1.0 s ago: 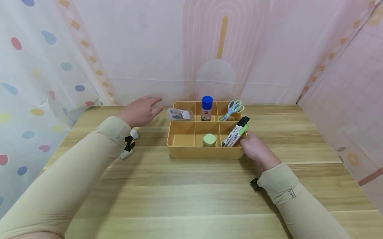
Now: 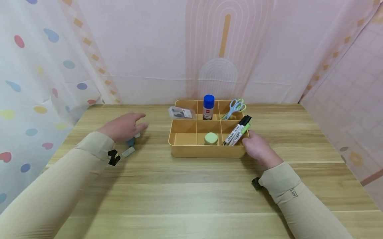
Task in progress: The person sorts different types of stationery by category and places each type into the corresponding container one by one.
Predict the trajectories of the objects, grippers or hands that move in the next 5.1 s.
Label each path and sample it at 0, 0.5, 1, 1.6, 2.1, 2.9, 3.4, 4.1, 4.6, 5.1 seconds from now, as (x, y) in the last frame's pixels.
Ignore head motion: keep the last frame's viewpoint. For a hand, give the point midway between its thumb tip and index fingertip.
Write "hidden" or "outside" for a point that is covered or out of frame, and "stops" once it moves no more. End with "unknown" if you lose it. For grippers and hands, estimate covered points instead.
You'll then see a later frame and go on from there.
light gray eraser: (138, 135) (138, 135) (138, 135) (136, 132) (136, 133) (137, 132) (137, 130) (146, 126) (156, 125) (168, 126)
left hand: (139, 120) (136, 126) (135, 131) (133, 133) (133, 133) (134, 134) (135, 131) (143, 127) (152, 128) (163, 129)

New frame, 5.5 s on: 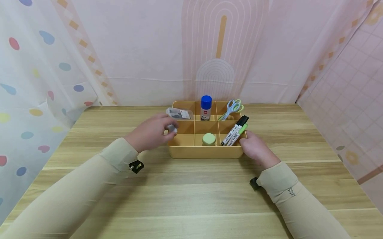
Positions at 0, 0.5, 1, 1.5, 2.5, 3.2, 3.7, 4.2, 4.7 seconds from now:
light gray eraser: (172, 128) (178, 130) (182, 135) (184, 137) hidden hidden hidden hidden hidden
left hand: (168, 132) (174, 133) (178, 138) (180, 141) stops

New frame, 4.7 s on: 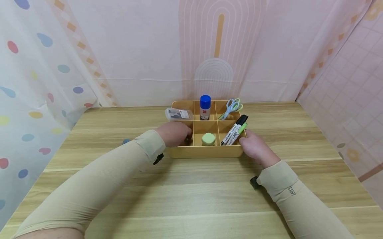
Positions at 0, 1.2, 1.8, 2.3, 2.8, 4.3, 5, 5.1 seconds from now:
left hand: (179, 141) (177, 135) (165, 132) (151, 133) (138, 140) (122, 146) stops

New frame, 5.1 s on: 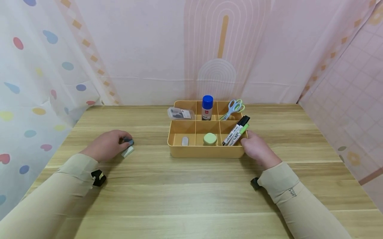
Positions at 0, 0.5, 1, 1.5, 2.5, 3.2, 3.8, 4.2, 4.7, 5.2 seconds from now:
dark blue eraser: (129, 141) (129, 141) (129, 141) (129, 140) (130, 134) (141, 128) (160, 128) (171, 128) (180, 129) (183, 133)
left hand: (125, 142) (124, 142) (125, 142) (126, 142) (128, 136) (137, 129) (155, 130) (165, 131) (174, 132) (179, 136)

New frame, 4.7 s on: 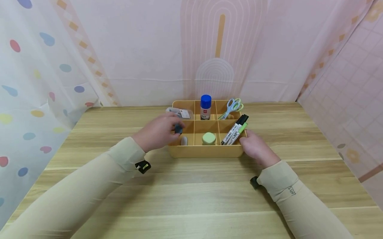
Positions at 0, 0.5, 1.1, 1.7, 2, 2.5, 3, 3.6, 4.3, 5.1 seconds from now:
dark blue eraser: (178, 129) (182, 133) (186, 136) (187, 139) hidden hidden hidden (184, 140) stops
left hand: (173, 132) (178, 136) (179, 139) (179, 140) (179, 140) (178, 139) (179, 139) (171, 131) (136, 145) (124, 155)

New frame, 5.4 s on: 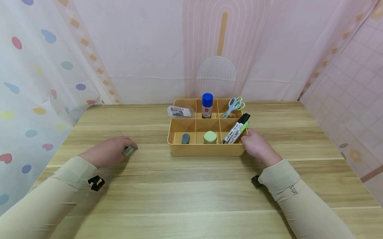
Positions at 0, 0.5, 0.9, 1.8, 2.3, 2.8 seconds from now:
pale green eraser: (128, 151) (131, 148) (142, 142) (182, 132) (186, 136) hidden
left hand: (123, 152) (129, 150) (138, 145) (177, 135) (180, 138) unknown

